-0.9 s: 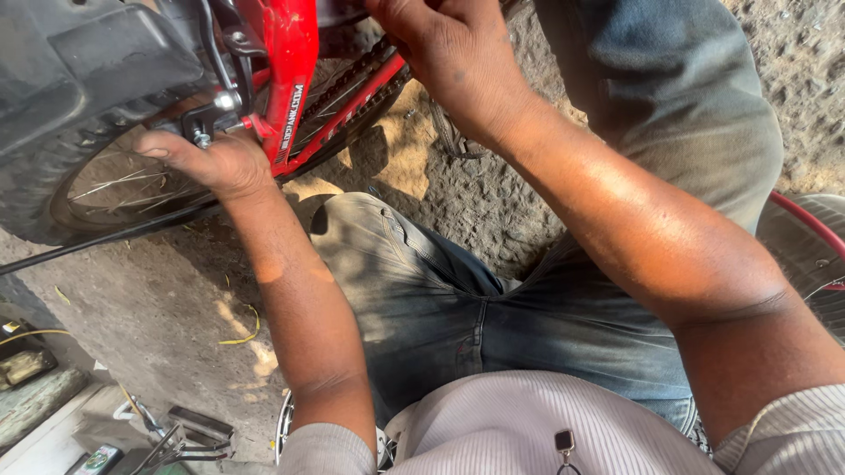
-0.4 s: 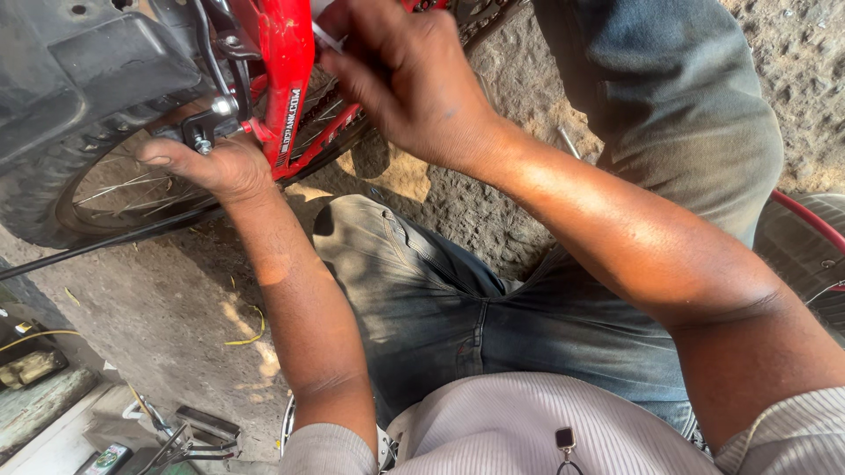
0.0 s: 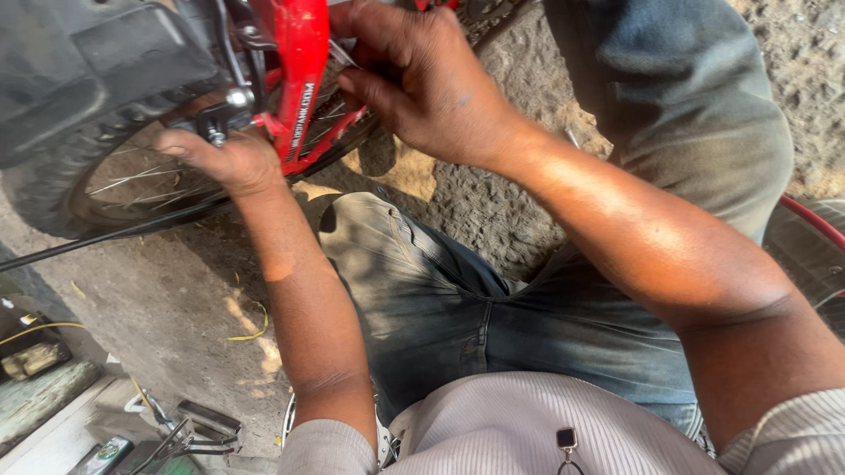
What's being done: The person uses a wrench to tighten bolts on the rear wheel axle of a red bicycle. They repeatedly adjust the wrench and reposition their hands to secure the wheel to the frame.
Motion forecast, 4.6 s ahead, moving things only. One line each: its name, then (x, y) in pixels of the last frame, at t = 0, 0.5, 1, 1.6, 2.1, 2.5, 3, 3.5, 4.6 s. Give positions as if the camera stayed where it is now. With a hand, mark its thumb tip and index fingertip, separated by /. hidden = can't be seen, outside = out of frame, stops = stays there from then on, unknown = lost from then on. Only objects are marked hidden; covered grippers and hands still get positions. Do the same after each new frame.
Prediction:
small metal wrench: (342, 54) (335, 50) (348, 44) (349, 14) (343, 13) (339, 12) (333, 11) (342, 59) hidden
left hand: (162, 149)/(170, 64) (169, 154)/(170, 65) (173, 152)/(221, 97) (173, 165)/(167, 73) (188, 171)/(203, 93) (173, 169)/(171, 81) (136, 142)/(123, 85) (141, 153)/(143, 66) (136, 131)/(160, 63)
right hand: (340, 73)/(321, 31) (339, 61)/(348, 66) (341, 60)/(351, 67) (367, 20)/(363, 39) (369, 19)/(370, 38) (363, 9)/(349, 16) (344, 24)/(339, 33) (338, 85)/(314, 17) unknown

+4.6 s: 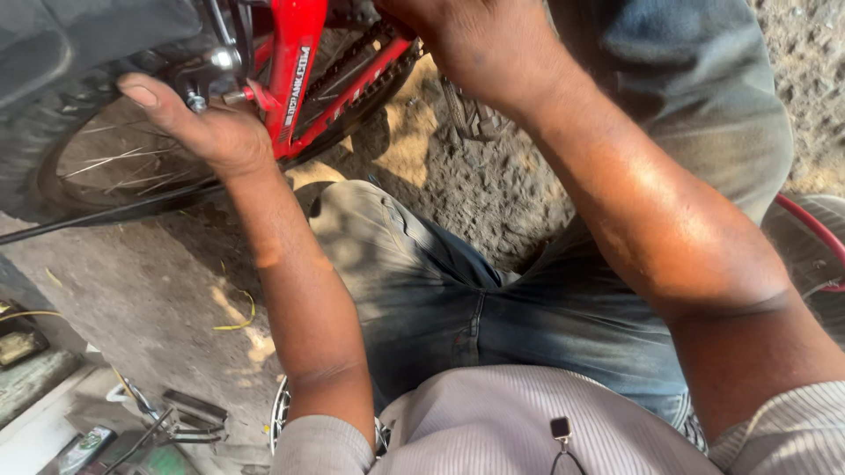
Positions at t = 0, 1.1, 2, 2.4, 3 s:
small metal wrench: hidden (340, 40) (329, 27) (340, 31) (358, 37)
left hand: (126, 104)/(151, 34) (141, 124)/(140, 47) (141, 134)/(143, 55) (140, 125)/(141, 49) (152, 130)/(145, 55)

